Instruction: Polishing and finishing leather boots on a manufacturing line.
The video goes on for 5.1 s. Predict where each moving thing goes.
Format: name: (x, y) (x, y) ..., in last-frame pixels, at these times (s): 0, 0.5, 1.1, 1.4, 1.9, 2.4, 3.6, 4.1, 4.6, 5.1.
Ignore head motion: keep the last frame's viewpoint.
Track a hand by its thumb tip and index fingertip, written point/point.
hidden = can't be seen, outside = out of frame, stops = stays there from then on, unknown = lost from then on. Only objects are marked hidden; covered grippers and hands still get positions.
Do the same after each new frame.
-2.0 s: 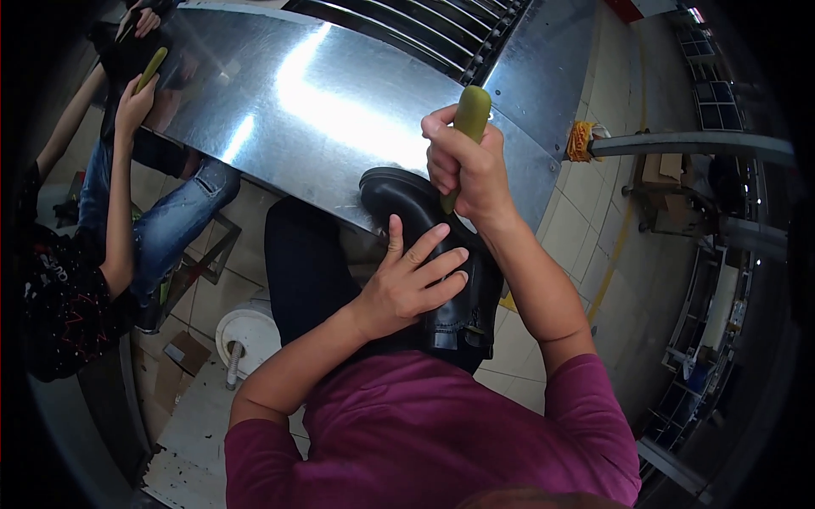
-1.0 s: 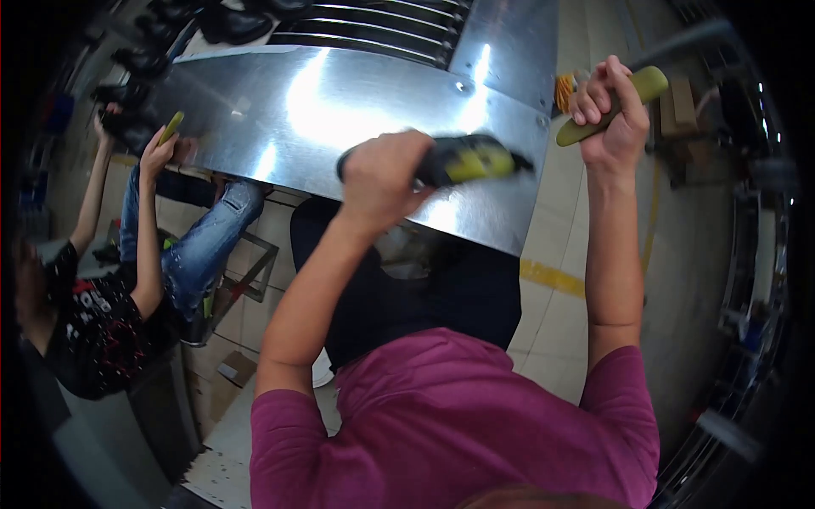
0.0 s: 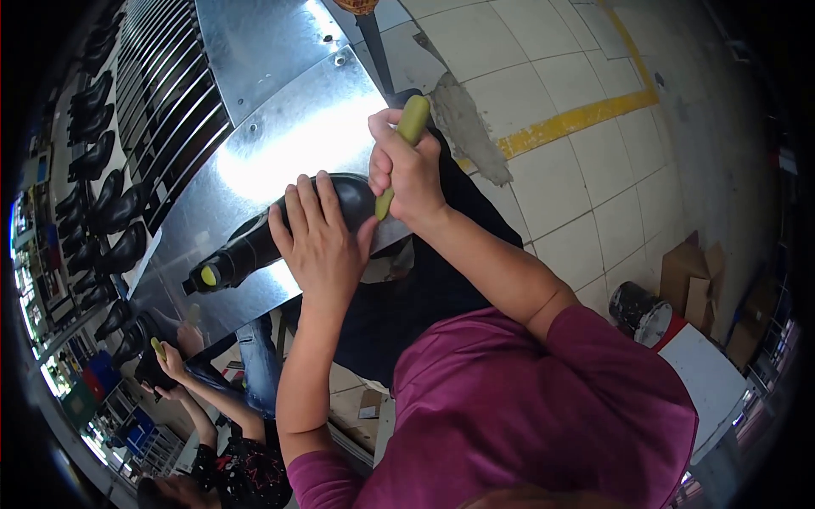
olive-green finishing stick: (402, 150) (330, 102) (402, 128) (377, 131) (281, 131) (295, 111) (310, 92) (304, 110) (306, 128) (289, 135)
black leather ankle boot: (283, 232) (282, 232) (301, 240) (305, 246) (306, 253) (288, 273) outside hidden hidden hidden
black leather ankle boot: (120, 209) (120, 209) (120, 209) (120, 209) (120, 209) (120, 209) (120, 209) (120, 209) (120, 209) (123, 233)
left hand: (373, 220)/(325, 174) (372, 205)/(317, 173) (302, 298)/(228, 266) (328, 310)/(270, 262) (306, 308)/(272, 253) (315, 311)/(272, 275) outside (221, 316)/(197, 321) (139, 218)/(135, 235) (123, 226)/(129, 230)
right hand: (382, 119)/(378, 123) (292, 98)/(299, 98) (372, 98)/(372, 97) (349, 100)/(347, 88) (247, 139)/(251, 138) (271, 104)/(263, 106) (276, 71)/(270, 68) (268, 107)/(266, 93) (281, 130)/(279, 117) (261, 154)/(258, 136)

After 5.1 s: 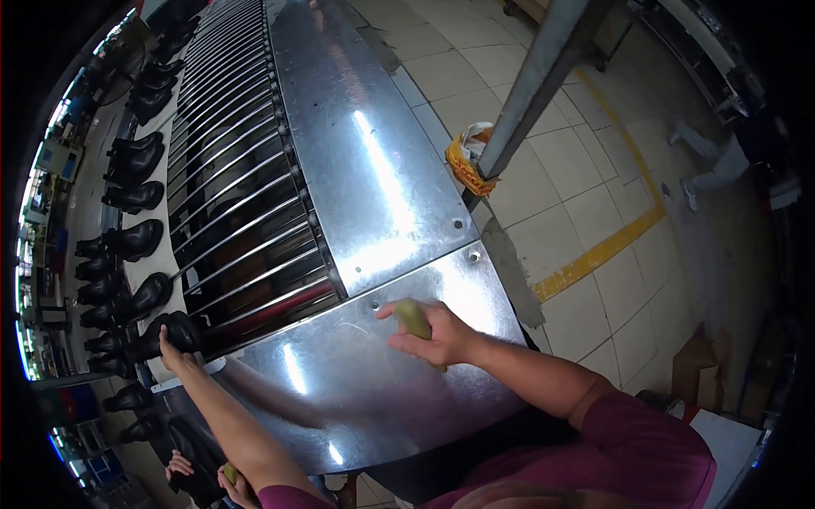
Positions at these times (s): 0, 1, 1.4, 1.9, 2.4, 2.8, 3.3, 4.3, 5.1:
olive-green finishing stick: (418, 328) (429, 310) (393, 341) (443, 396) (456, 399) (501, 468) (514, 490) (411, 431) (434, 389)
black leather ankle boot: (163, 337) (396, 437) (395, 433) (396, 434) (403, 438) (399, 436) (402, 436) (416, 491) (398, 492)
left hand: (160, 327)/(165, 330) (392, 424)/(383, 408) (400, 420)/(393, 409) (403, 420)/(394, 410) (400, 421)/(392, 410) (398, 418)/(390, 409) (395, 422)/(389, 409) (411, 489)/(389, 478) (416, 484)/(374, 473)
right hand: (390, 344)/(379, 320) (406, 292)/(394, 269) (367, 313)/(359, 315) (434, 379)/(422, 384) (440, 385)/(436, 395) (492, 464)/(482, 461) (487, 497)/(487, 495) (380, 419)/(376, 430) (402, 391)/(403, 382)

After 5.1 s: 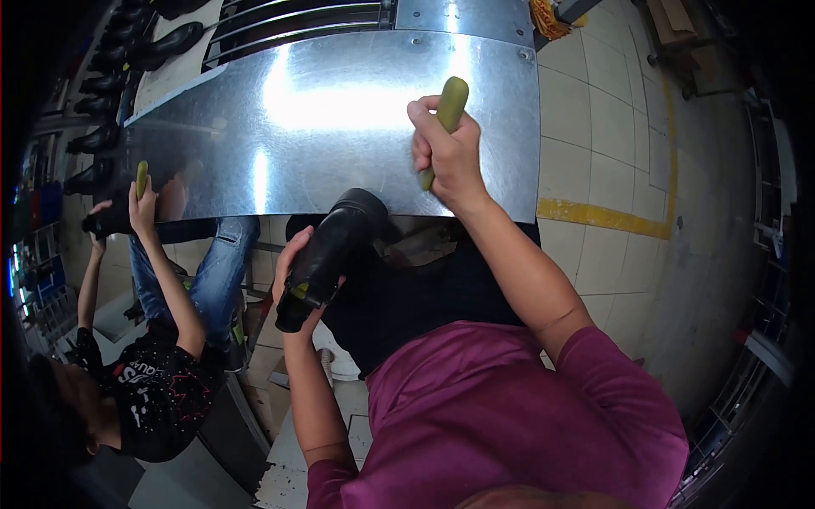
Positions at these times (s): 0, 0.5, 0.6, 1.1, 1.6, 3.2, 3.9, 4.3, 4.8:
olive-green finishing stick: (442, 131) (459, 126) (462, 128) (460, 127) (466, 129) (464, 210) (397, 93) (394, 108) (404, 106)
black leather ankle boot: (329, 255) (339, 241) (371, 244) (389, 234) (385, 231) (358, 271) outside outside hidden
left hand: (346, 277)/(309, 235) (349, 269)/(321, 228) (360, 272)/(352, 231) (373, 257)/(396, 228) (380, 249)/(406, 225) (422, 316)/(315, 275) outside outside (179, 441)/(163, 451)
right hand: (412, 109)/(413, 112) (430, 115)/(428, 112) (432, 116)/(430, 112) (434, 119)/(429, 116) (443, 115)/(438, 112) (432, 199)/(432, 182) (394, 86)/(379, 77) (396, 108)/(378, 100) (407, 99)/(400, 88)

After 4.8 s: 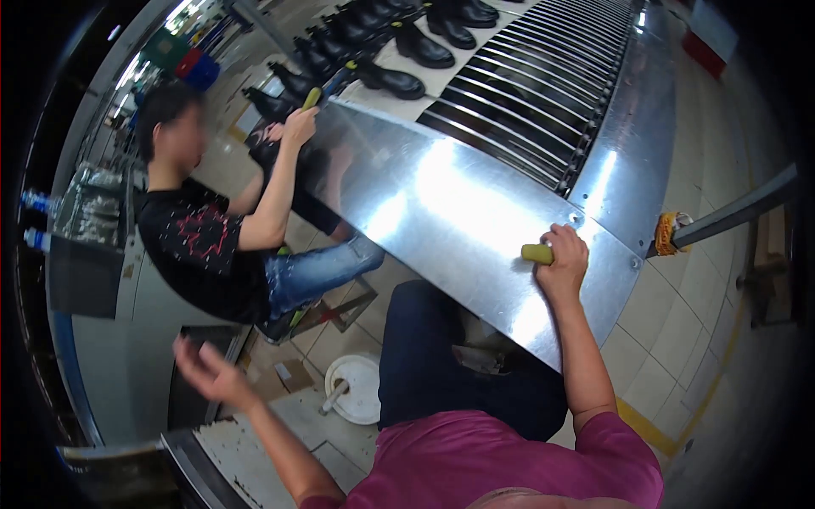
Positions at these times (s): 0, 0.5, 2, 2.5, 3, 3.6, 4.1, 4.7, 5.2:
olive-green finishing stick: (542, 255) (536, 275) (560, 247) (581, 214) (573, 240) (572, 269) (564, 366) (562, 272) (548, 181)
black leather ankle boot: (388, 80) (388, 80) (493, 271) (490, 276) (491, 270) (488, 275) (489, 281) (493, 277) (488, 274)
left hand: (202, 347)/(180, 340) (366, 100)/(350, 101) (482, 269)/(481, 256) (486, 272)/(485, 267) (493, 276)/(491, 272) (500, 270)/(495, 263) (489, 266)/(489, 261) (485, 267)/(487, 260) (487, 273)/(488, 269)
right hand: (547, 250)/(547, 241) (528, 263)/(536, 249) (559, 247)/(565, 227) (579, 181)/(565, 183) (562, 215)/(553, 229) (565, 248)/(553, 265) (567, 358)/(552, 333) (559, 242)/(555, 233) (535, 159)/(539, 162)

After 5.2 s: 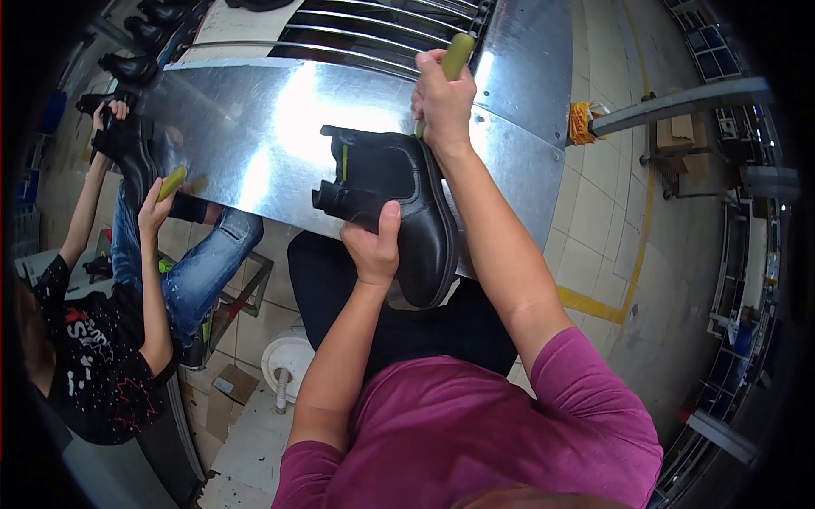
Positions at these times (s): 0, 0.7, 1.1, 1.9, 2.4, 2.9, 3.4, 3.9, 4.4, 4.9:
olive-green finishing stick: (444, 80) (489, 158) (507, 189) (423, 353) (532, 262) (516, 243) (517, 220) (524, 261) (511, 231) (483, 197)
black leather ankle boot: (397, 204) (400, 202) (401, 203) (412, 206) (449, 200) (450, 193) (446, 193) (419, 183) (350, 269) (380, 279)
left hand: (393, 203)/(390, 198) (394, 199)/(393, 197) (399, 191)/(398, 191) (410, 188)/(399, 183) (468, 196)/(435, 155) (468, 197)/(436, 162) (469, 194)/(431, 153) (419, 215)/(403, 181) (358, 306)/(327, 254) (382, 308)/(361, 262)
right hand: (424, 57)/(429, 61) (476, 129)/(468, 140) (486, 170)/(482, 171) (396, 336)/(407, 332) (525, 242)/(525, 232) (511, 219)/(512, 219) (506, 203)/(515, 205) (527, 234)/(519, 221) (505, 200)/(492, 206) (483, 161)/(473, 169)

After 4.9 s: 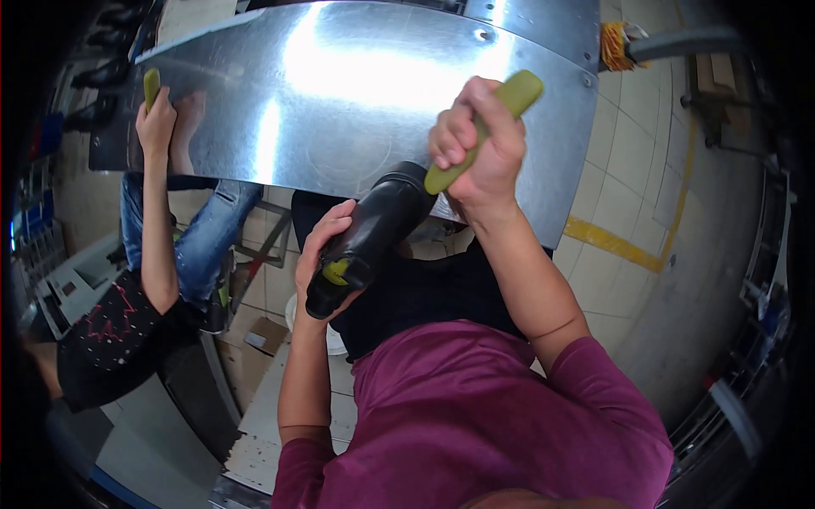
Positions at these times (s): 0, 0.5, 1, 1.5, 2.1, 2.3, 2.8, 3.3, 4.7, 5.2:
olive-green finishing stick: (484, 131) (475, 140) (481, 136) (469, 143) (466, 121) (467, 123) (429, 114) (418, 120) (505, 146) (523, 157)
black leather ankle boot: (372, 235) (373, 237) (377, 238) (367, 235) (379, 243) (384, 241) (382, 246) (389, 243) (389, 244) (401, 252)
left hand: (378, 267)/(345, 219) (380, 265)/(358, 222) (380, 268)/(354, 220) (377, 269)/(349, 220) (379, 267)/(359, 225) (375, 262)/(362, 227) (372, 258)/(366, 227) (369, 257)/(372, 226) (379, 266)/(370, 236) (394, 276)/(405, 240)
right hand: (478, 84)/(468, 96) (462, 101)/(458, 109) (478, 92)/(472, 109) (437, 125)/(437, 132) (455, 82)/(453, 100) (446, 92)/(447, 102) (390, 130)/(399, 129) (362, 148)/(380, 146) (504, 108)/(493, 124) (522, 122)/(494, 133)

